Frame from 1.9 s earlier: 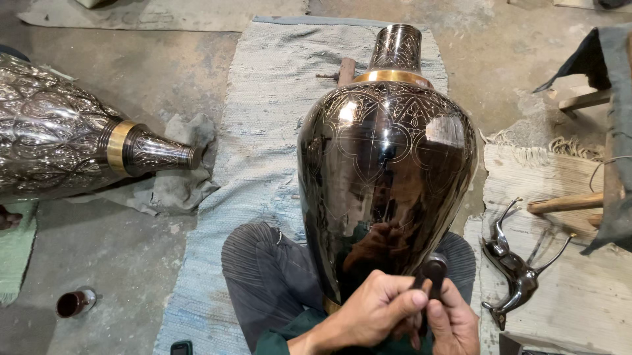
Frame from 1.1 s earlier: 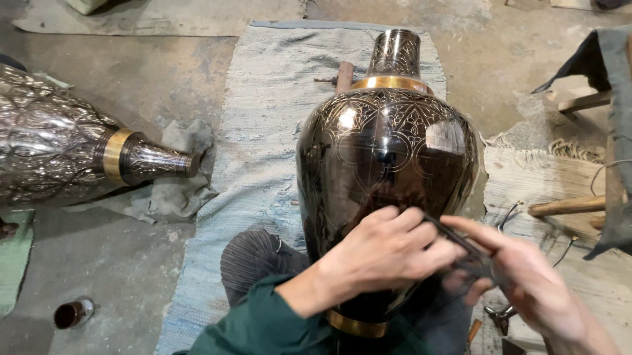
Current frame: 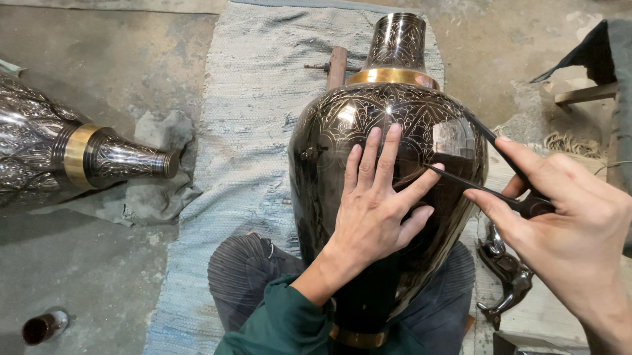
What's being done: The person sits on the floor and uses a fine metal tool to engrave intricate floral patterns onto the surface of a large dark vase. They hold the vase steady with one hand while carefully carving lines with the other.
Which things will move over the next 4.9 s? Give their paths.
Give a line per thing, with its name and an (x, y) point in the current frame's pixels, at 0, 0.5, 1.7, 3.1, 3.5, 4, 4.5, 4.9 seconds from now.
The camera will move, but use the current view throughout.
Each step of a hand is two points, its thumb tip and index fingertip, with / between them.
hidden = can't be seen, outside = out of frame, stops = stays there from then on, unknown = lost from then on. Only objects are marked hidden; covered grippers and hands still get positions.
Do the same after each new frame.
black metal divider compass: (509, 181) (509, 179) (423, 196) (398, 204) (395, 207) (391, 209) (419, 214) (420, 208)
left hand: (428, 212)/(440, 167) (429, 212)/(439, 167) (340, 199)/(353, 173) (366, 211)/(379, 202) (352, 209)/(370, 182) (355, 210)/(367, 173) (352, 211)/(366, 175) (350, 198)/(356, 155)
right hand: (477, 194)/(505, 138) (479, 193)/(500, 133) (460, 212)/(453, 204) (452, 210)/(450, 205) (449, 212)/(446, 215) (444, 210)/(446, 219) (471, 206)/(451, 192) (425, 224)/(437, 210)

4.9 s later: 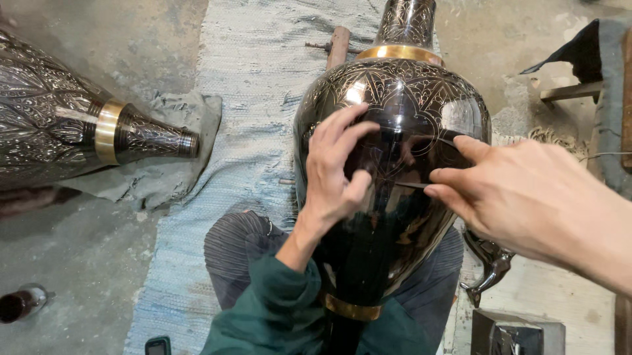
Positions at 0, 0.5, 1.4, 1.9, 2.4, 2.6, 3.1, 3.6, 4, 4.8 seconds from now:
large dark vase, partly engraved: (389, 163) (385, 159) (387, 156) (396, 151) (396, 152) (399, 154) (401, 162) (377, 165) (392, 163) (398, 163)
black metal divider compass: (430, 183) (404, 183) (451, 161) (455, 156) (454, 159) (460, 164) (541, 140) (495, 131) (521, 176) (527, 169)
left hand: (360, 173)/(368, 130) (396, 110)/(399, 60) (405, 147)/(435, 131) (402, 149)/(436, 131) (400, 149)/(436, 133) (402, 151)/(439, 133) (374, 122)/(349, 77) (288, 111)/(289, 88) (338, 147)/(322, 122) (438, 197)/(457, 153)
right hand: (436, 198)/(444, 187) (408, 197)/(421, 192) (482, 197)/(447, 144) (482, 189)/(444, 141) (481, 190)/(445, 142) (472, 208)/(441, 144) (539, 140)/(522, 113) (483, 133)/(485, 133) (502, 180)/(506, 150) (501, 175)/(531, 118)

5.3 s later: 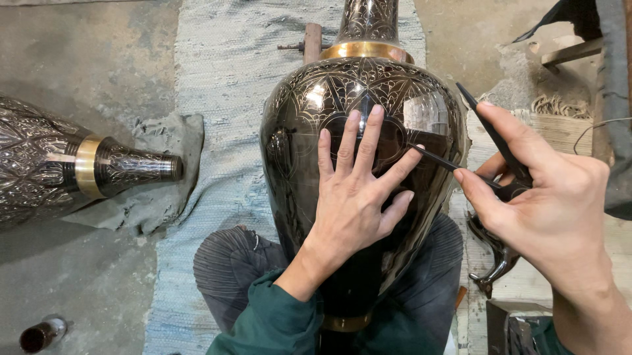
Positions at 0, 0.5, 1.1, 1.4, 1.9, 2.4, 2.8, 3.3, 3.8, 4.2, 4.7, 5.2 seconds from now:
black metal divider compass: (490, 163) (490, 162) (474, 150) (425, 134) (473, 156) (476, 155) (477, 155) (476, 155) (468, 156) (410, 178) (396, 184) (441, 182)
right hand: (466, 168)/(486, 105) (464, 169)/(485, 105) (461, 166)/(456, 93) (452, 156)/(427, 105) (462, 176)/(450, 103) (465, 172)/(456, 99) (466, 174)/(457, 100) (467, 175)/(456, 101) (460, 173)/(446, 93) (458, 205)/(417, 178) (444, 216)/(424, 200) (474, 206)/(454, 187)

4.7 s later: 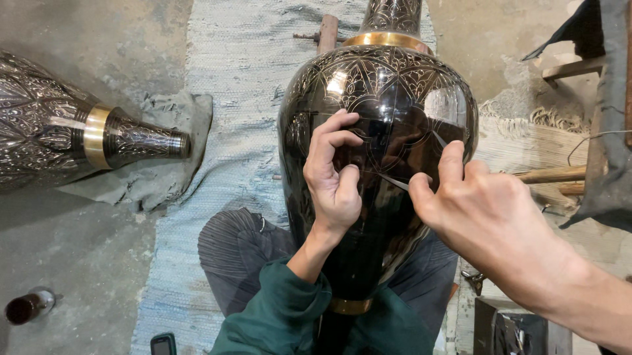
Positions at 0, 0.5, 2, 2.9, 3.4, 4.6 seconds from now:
black metal divider compass: (420, 171) (459, 173) (420, 250) (428, 244) (434, 314) (457, 329)
left hand: (347, 167)/(357, 144) (376, 166)/(404, 129) (417, 277)/(413, 264) (434, 287)/(450, 259) (428, 274)/(446, 248) (419, 337)/(407, 337)
right hand: (465, 203)/(447, 187) (490, 197)/(472, 178) (416, 243)/(417, 242) (448, 252)/(443, 255) (464, 316)/(465, 307) (421, 313)/(400, 308)

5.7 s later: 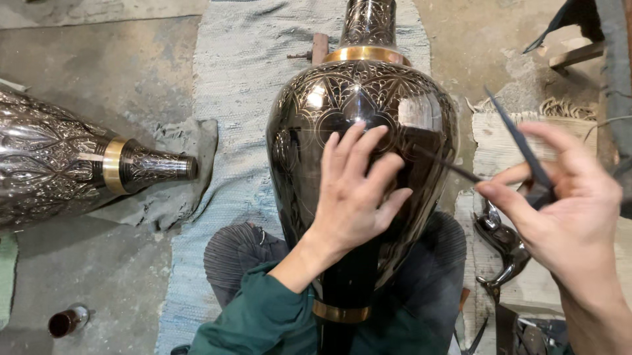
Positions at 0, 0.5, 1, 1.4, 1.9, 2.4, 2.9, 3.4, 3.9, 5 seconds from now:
black metal divider compass: (513, 170) (491, 159) (491, 156) (489, 158) (488, 159) (485, 159) stops
left hand: (411, 193)/(402, 158) (410, 192)/(419, 141) stops
right hand: (488, 183)/(512, 137) (460, 168)/(484, 109) (461, 165)/(479, 107) (462, 170)/(480, 109) (463, 169)/(480, 112) (460, 169)/(477, 114) (461, 171)/(477, 115) (461, 172)/(475, 115) (456, 169)/(467, 111) (458, 167)/(474, 109)

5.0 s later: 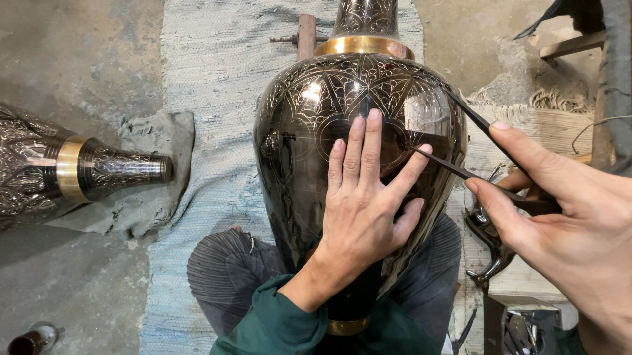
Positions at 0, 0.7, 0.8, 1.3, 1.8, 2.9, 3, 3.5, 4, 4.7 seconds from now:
black metal divider compass: (508, 175) (506, 175) (505, 176) (503, 176) (515, 175) (521, 176) (522, 178) (526, 173) (521, 172) (516, 171)
right hand: (479, 184)/(502, 120) (477, 186)/(499, 125) (478, 187)/(500, 125) (475, 185)/(497, 124) (484, 191)/(513, 131) (485, 187)/(523, 130) (486, 190)/(521, 130) (486, 182)/(513, 123) (484, 179)/(510, 120) (482, 180)/(503, 122)

